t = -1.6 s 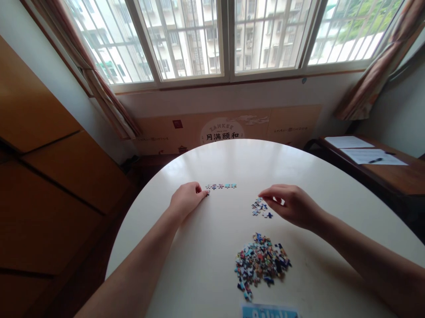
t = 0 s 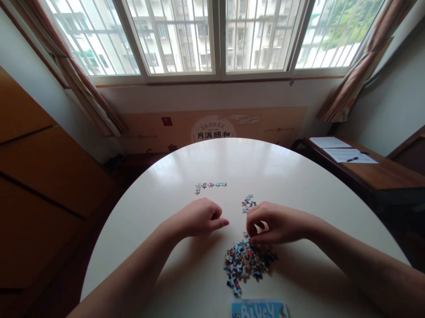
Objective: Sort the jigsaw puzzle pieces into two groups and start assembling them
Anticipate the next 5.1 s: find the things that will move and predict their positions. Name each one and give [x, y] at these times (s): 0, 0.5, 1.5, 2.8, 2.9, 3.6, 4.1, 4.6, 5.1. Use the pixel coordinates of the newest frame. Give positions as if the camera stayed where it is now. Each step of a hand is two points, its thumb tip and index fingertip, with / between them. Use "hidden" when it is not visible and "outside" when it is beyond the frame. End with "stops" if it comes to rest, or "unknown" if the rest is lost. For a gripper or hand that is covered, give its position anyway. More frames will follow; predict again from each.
blue jigsaw piece: [247, 236] [231, 216] [204, 194] stops
tan and pink jigsaw piece: hidden hidden hidden hidden hidden hidden [249, 233] [241, 224] [231, 220]
left hand: [228, 223]/[209, 226] [224, 219]/[214, 222] [199, 193]/[202, 193] [198, 190]/[201, 189] [201, 192]/[203, 191] [201, 193]/[204, 193] [219, 206]/[222, 209] [232, 221]/[240, 222] [227, 221]/[225, 224]
right hand: [254, 241]/[253, 241] [251, 203]/[242, 201] [257, 197]/[249, 198] [256, 199]/[249, 200] [256, 199]/[248, 200] [256, 201]/[248, 203] [256, 231]/[251, 240] [256, 206]/[245, 212] [256, 201]/[245, 201]

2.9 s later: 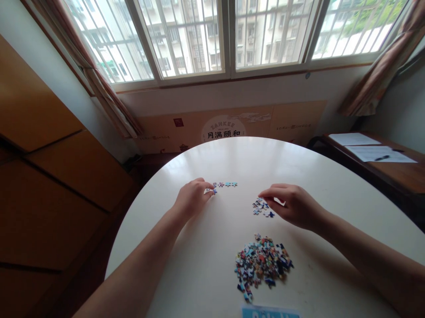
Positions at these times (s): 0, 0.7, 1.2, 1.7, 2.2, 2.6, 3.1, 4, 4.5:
tan and pink jigsaw piece: hidden hidden [260, 235] [252, 226] [242, 220] [231, 208] [221, 195] [220, 191] [219, 190]
left hand: [211, 191]/[214, 190] [212, 192]/[215, 192] [229, 206]/[232, 209] [243, 222]/[251, 224] [238, 222]/[236, 225] [222, 202]/[227, 202] [219, 198]/[224, 198] [217, 193]/[221, 191] [218, 193]/[222, 193]
right hand: [268, 200]/[260, 201] [269, 202]/[260, 204] [268, 233]/[262, 243] [268, 208]/[256, 214] [268, 203]/[256, 202] [269, 202]/[257, 203] stops

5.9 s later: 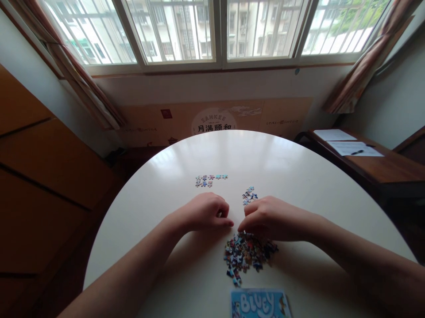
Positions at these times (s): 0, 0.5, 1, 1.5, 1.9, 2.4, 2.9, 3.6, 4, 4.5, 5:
pale blue patterned jigsaw piece: [240, 232] [246, 226] [235, 213] [232, 212] [219, 194] [218, 189] [216, 185] stops
left hand: [231, 225]/[221, 224] [230, 226]/[221, 224] [228, 221]/[218, 221] [228, 214]/[231, 214] [209, 186]/[216, 186] [215, 189]/[217, 192] [212, 189]/[215, 188] [209, 203]/[216, 185] stops
right hand: [250, 230]/[242, 236] [249, 219]/[247, 225] [246, 210]/[244, 213] [260, 179]/[258, 182] [260, 179]/[258, 181] [257, 178]/[256, 181] [256, 177]/[251, 178] [234, 175]/[228, 176] [224, 180]/[217, 177] stops

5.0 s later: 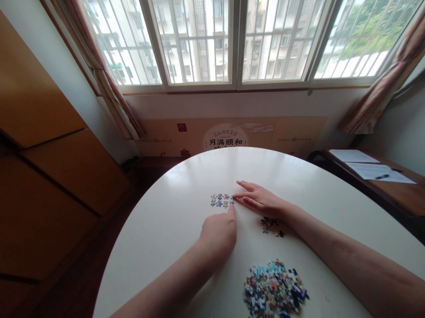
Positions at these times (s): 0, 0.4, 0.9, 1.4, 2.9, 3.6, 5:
left hand: [224, 227]/[230, 204] [227, 226]/[231, 205] [227, 226]/[231, 204] [226, 226]/[231, 204] [224, 226]/[226, 204] [215, 229]/[220, 205] [207, 229]/[211, 205]
right hand: [242, 200]/[233, 198] [245, 195]/[235, 194] [248, 190]/[240, 198] [248, 191]/[240, 197] [243, 205]/[233, 205] [244, 206]/[235, 204] [248, 193]/[238, 189]

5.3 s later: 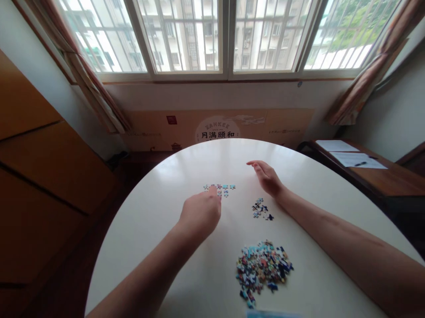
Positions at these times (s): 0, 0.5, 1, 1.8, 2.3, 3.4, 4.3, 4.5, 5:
teal and brown jigsaw piece: hidden hidden hidden [258, 231] [237, 205] [235, 193] stops
left hand: [216, 204]/[214, 195] [248, 231]/[232, 233] [247, 235]/[231, 235] [246, 229]/[256, 230] [232, 206]/[234, 209] [231, 205]/[233, 195] [232, 205]/[233, 194] [233, 206]/[233, 194] [245, 226]/[241, 229]
right hand: [254, 165]/[247, 167] [261, 171]/[259, 166] [269, 233]/[257, 204] [272, 200]/[268, 192] [277, 200]/[269, 199] [277, 201]/[269, 203] [279, 199]/[270, 201] [279, 207]/[269, 211] [276, 233]/[262, 244]

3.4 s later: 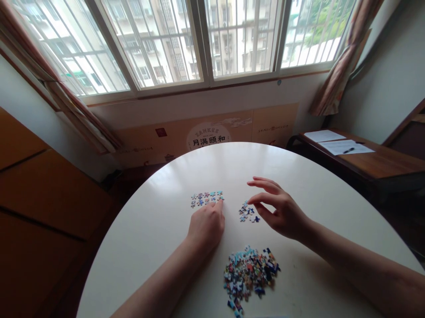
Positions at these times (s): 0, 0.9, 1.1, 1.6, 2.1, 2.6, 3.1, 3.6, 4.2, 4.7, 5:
light turquoise jigsaw piece: hidden hidden hidden [244, 244] [247, 235] [241, 236] [237, 239] [196, 223] [193, 212] stops
left hand: [219, 213]/[221, 201] [220, 213]/[221, 201] [221, 213]/[221, 200] [232, 232]/[229, 235] [233, 244]/[227, 243] [231, 236]/[239, 240] [230, 236]/[236, 242] [189, 224]/[190, 227] [185, 215]/[187, 216] [190, 216]/[189, 217] [190, 215]/[190, 216]
right hand: [258, 203]/[250, 207] [260, 202]/[251, 204] [260, 210]/[251, 215] [261, 236]/[248, 248] [257, 230]/[249, 235] [260, 215]/[250, 218] [260, 216]/[250, 219] [260, 218]/[251, 221] stops

